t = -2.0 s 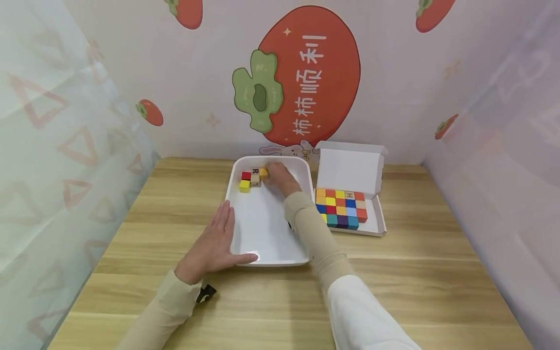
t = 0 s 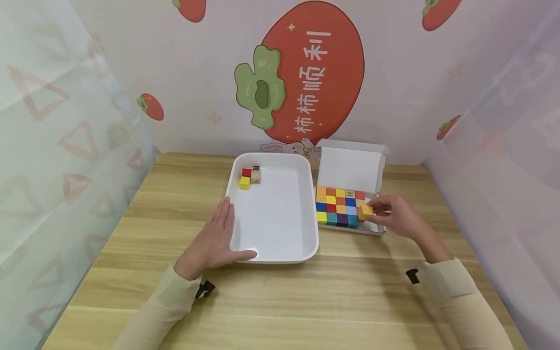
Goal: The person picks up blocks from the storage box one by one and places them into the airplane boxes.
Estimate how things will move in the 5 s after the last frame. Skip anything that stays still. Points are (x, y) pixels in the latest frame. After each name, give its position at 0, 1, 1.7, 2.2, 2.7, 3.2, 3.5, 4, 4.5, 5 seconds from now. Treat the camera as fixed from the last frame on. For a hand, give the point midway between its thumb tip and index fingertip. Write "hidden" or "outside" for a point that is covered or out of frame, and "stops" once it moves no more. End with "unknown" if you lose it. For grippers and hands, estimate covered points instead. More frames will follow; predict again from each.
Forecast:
orange cube block: (366, 211) (363, 222) stops
natural wood letter block: (255, 178) (255, 178) (255, 178) (255, 178) (255, 178) (255, 178) (256, 179) (274, 163) (343, 178) (376, 195)
right hand: (367, 214) (366, 224) (325, 190) (278, 177) (261, 174) (256, 179) (257, 180) (274, 168) (346, 181) (381, 197)

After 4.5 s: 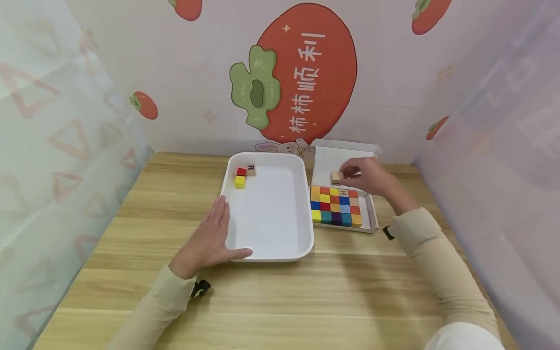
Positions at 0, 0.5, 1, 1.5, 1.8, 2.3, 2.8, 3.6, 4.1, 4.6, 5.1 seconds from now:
natural wood letter block: (337, 177) (369, 193) (364, 197) stops
wooden block with letter R: (251, 170) (251, 170) (251, 170) (251, 170) (251, 170) (251, 170) (251, 170) (252, 170) (253, 166) (269, 158) (310, 177)
right hand: (340, 180) (374, 195) (367, 198) (364, 200) (362, 196) (317, 174) (269, 168) (253, 171) (253, 167) (267, 162) (309, 179)

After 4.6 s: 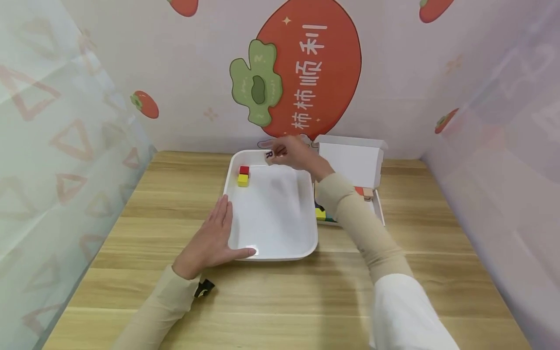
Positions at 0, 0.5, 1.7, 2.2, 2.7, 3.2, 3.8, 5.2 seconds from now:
wooden block with letter R: (270, 157) (312, 175) (371, 200) stops
right hand: (269, 160) (312, 177) (375, 201) (371, 204) (366, 200) (322, 182) (265, 177) (244, 179)

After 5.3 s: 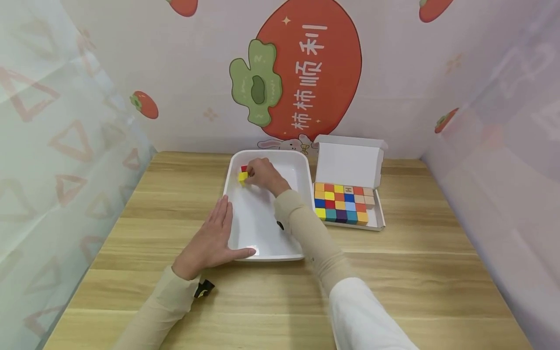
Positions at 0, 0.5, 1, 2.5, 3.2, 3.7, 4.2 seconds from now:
yellow cube block: (243, 178) (260, 169) (290, 181) (374, 207) stops
right hand: (245, 178) (261, 170) (293, 182) (379, 208) (376, 212) (338, 188) (282, 172)

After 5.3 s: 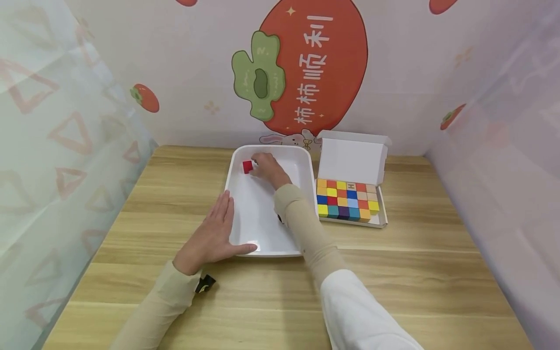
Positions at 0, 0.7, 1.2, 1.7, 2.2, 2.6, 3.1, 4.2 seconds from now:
red cube block: (248, 166) (249, 165) (268, 159) (324, 172) (377, 189) (383, 209) (380, 216) (386, 207)
right hand: (250, 167) (250, 165) (269, 159) (327, 174) (381, 190) (387, 211) (382, 216) (375, 211)

